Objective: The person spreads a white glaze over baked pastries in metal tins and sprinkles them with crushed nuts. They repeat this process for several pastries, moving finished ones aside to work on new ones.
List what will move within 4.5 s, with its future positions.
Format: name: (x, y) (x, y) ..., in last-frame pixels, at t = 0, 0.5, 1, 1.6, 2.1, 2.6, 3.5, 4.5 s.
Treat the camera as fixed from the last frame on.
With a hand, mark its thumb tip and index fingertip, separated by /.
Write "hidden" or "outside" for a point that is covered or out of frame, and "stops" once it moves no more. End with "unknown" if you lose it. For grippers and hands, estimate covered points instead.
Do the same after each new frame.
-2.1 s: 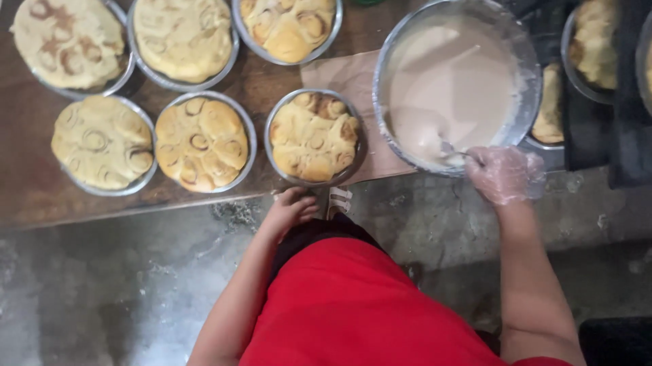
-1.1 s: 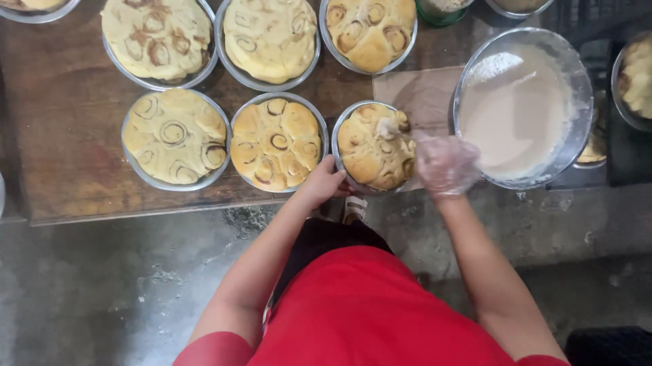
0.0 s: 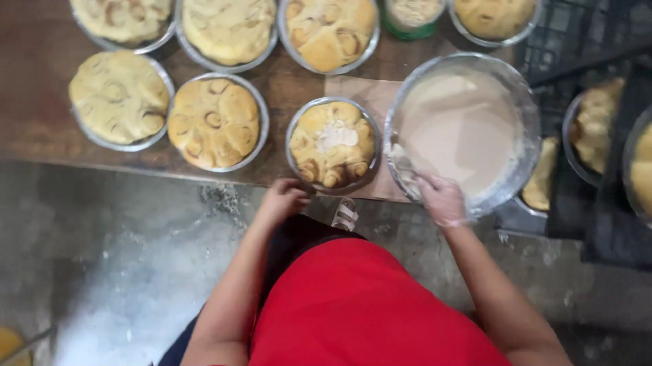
golden swirl pastry in metal tin: (332, 143) (321, 149) (320, 145) (322, 143) (328, 147) (319, 149) (306, 166) (353, 118)
metal spoon: (410, 170) (330, 151) (330, 173) (403, 173) (352, 148) (360, 162) (357, 170) (373, 139)
left hand: (300, 192)/(300, 183) (287, 165)/(289, 160) (281, 129)/(284, 127) (300, 187)/(303, 185) (313, 181)/(311, 169) (297, 170)/(303, 153) (321, 151)/(319, 139) (340, 151)/(340, 131)
right hand: (420, 181)/(419, 174) (349, 168)/(339, 159) (355, 193)/(341, 175) (419, 190)/(414, 182) (365, 157)/(362, 151) (377, 179)/(372, 176) (372, 186)/(370, 178) (383, 155)/(382, 149)

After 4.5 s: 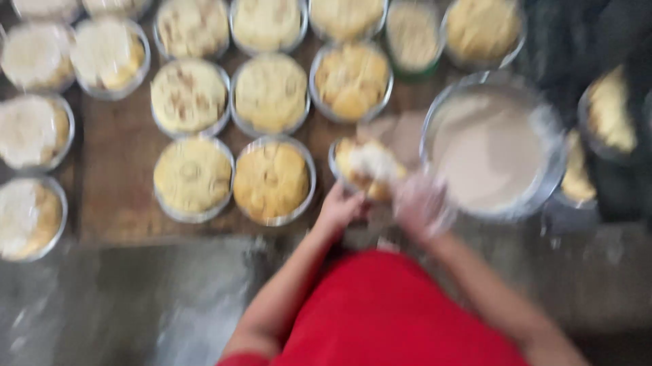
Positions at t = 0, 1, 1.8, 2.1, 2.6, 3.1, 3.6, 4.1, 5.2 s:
golden swirl pastry in metal tin: (367, 168) (345, 182) (360, 191) (356, 191) (356, 194) (376, 218) (376, 217) (373, 213) (361, 207)
metal spoon: (388, 177) (383, 176) (377, 192) (421, 204) (418, 194) (412, 184) (407, 214) (405, 219) (429, 213)
left hand: (361, 196)/(358, 179) (332, 214)/(331, 206) (350, 214)/(349, 204) (329, 213)/(329, 210) (340, 228)/(339, 219) (353, 251)/(354, 238) (360, 256)/(360, 243) (355, 248)/(354, 237) (336, 243)/(336, 239)
right hand: (400, 189)/(398, 184) (402, 195)/(394, 184) (393, 199)/(386, 194) (426, 204)/(422, 193) (434, 210)/(427, 201) (432, 183)/(426, 181) (431, 212)/(422, 209) (424, 237)/(415, 225) (445, 218)/(435, 212)

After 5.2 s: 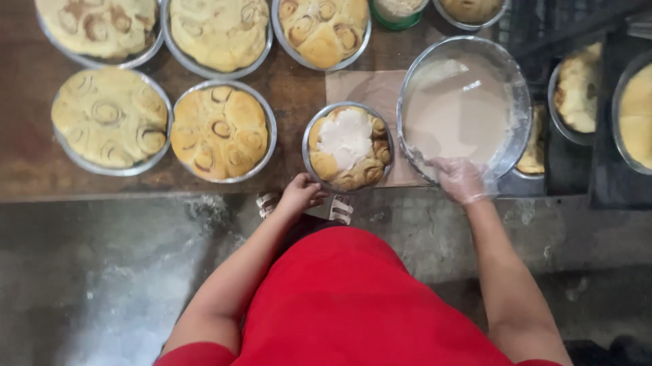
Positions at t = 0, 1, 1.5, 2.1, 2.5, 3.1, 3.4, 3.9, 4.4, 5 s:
golden swirl pastry in metal tin: (347, 146) (344, 142) (349, 135) (349, 139) (358, 148) (334, 138) (345, 141) (345, 134) (340, 128) (348, 130)
metal spoon: (425, 162) (368, 163) (405, 162) (409, 146) (397, 159) (430, 166) (395, 152) (372, 145) (371, 153) (425, 144)
left hand: (318, 185)/(317, 180) (336, 177)/(333, 161) (321, 162)/(322, 149) (337, 180)/(331, 177) (358, 184)/(349, 169) (300, 172)/(293, 164) (324, 178)/(319, 168) (339, 166)/(333, 148) (326, 163)/(322, 146) (328, 171)/(324, 160)
right hand: (442, 169)/(431, 161) (384, 176)/(373, 165) (413, 178)/(411, 171) (429, 163)/(416, 148) (415, 171)/(406, 160) (451, 178)/(440, 167) (414, 167)/(404, 156) (379, 161)/(376, 153) (404, 181)/(385, 165) (442, 162)/(433, 150)

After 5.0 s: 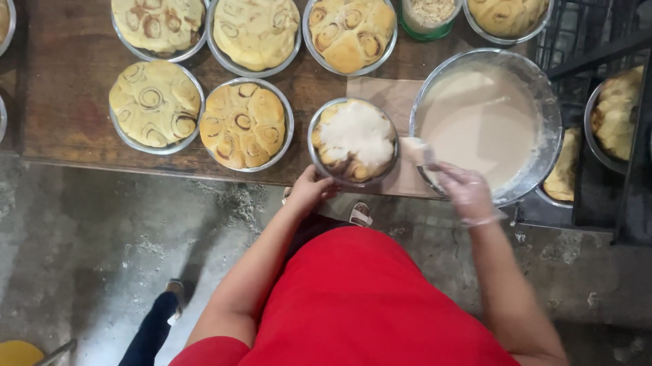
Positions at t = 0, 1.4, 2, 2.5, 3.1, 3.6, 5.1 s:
golden swirl pastry in metal tin: (354, 141) (346, 146) (338, 132) (338, 142) (339, 163) (338, 158) (348, 147)
metal spoon: (425, 159) (386, 169) (426, 146) (367, 157) (324, 144) (344, 182) (376, 178)
left hand: (331, 180)/(329, 169) (338, 177)/(337, 162) (318, 177)/(317, 172) (335, 179)/(331, 169) (319, 189)/(322, 173) (308, 176)/(311, 165) (335, 179)/(334, 168)
right hand: (441, 177)/(433, 165) (398, 180)/(386, 164) (438, 165)/(430, 154) (384, 184)/(371, 162) (347, 145)/(352, 146) (363, 188)/(352, 179) (397, 191)/(380, 176)

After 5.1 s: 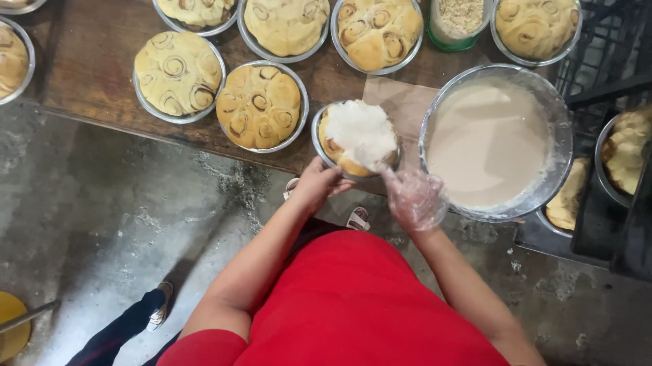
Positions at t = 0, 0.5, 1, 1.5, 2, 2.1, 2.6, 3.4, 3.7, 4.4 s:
golden swirl pastry in metal tin: (357, 139) (321, 130) (279, 102) (291, 104) (348, 62) (358, 53) (389, 47) (371, 53) (360, 58) (203, 25)
metal spoon: (382, 166) (393, 66) (375, 26) (375, 26) (375, 26) hidden hidden hidden hidden hidden
left hand: (339, 168)/(340, 158) (293, 157)/(295, 141) (236, 135)/(246, 117) (256, 153)/(258, 141) (311, 106)/(315, 94) (323, 93)/(327, 82) (352, 84)/(357, 73) (334, 97)/(337, 84) (324, 102)/(327, 89) (178, 77)/(183, 61)
right hand: (399, 186)/(384, 169) (403, 102)/(404, 71) (421, 55)/(419, 44) (437, 26)/(443, 11) outside outside outside outside outside outside

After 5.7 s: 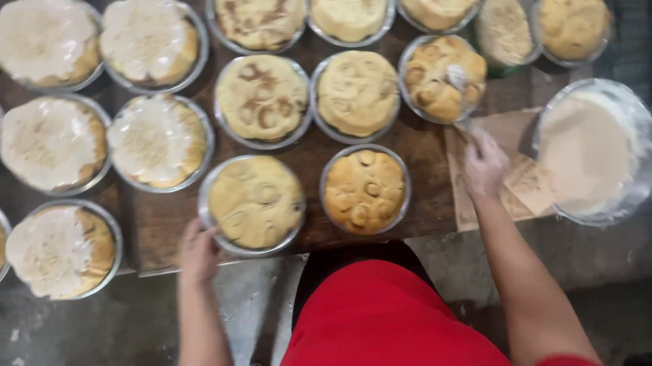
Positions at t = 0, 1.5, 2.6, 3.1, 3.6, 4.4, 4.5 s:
pale swirl pastry in metal tin: (254, 204) (456, 181) (481, 200) (481, 200) (481, 200) (469, 202) (473, 199)
metal spoon: (461, 98) (575, 175) (487, 208) (499, 224) (562, 204) (491, 179) (491, 193)
brown paper sheet: (504, 171) (504, 171) (509, 159) (489, 153) (521, 159) stops
left hand: (214, 231)/(215, 225) (426, 193)/(427, 183) (501, 164)/(502, 158) (492, 125)/(492, 125) (489, 181)/(493, 167) (451, 236)/(442, 219) (453, 237)/(444, 218)
right hand: (473, 143)/(475, 132) (604, 196)/(602, 191) (518, 222)/(516, 205) (532, 236)/(529, 222) (603, 218)/(593, 207) (534, 196)/(528, 190) (548, 207)/(538, 202)

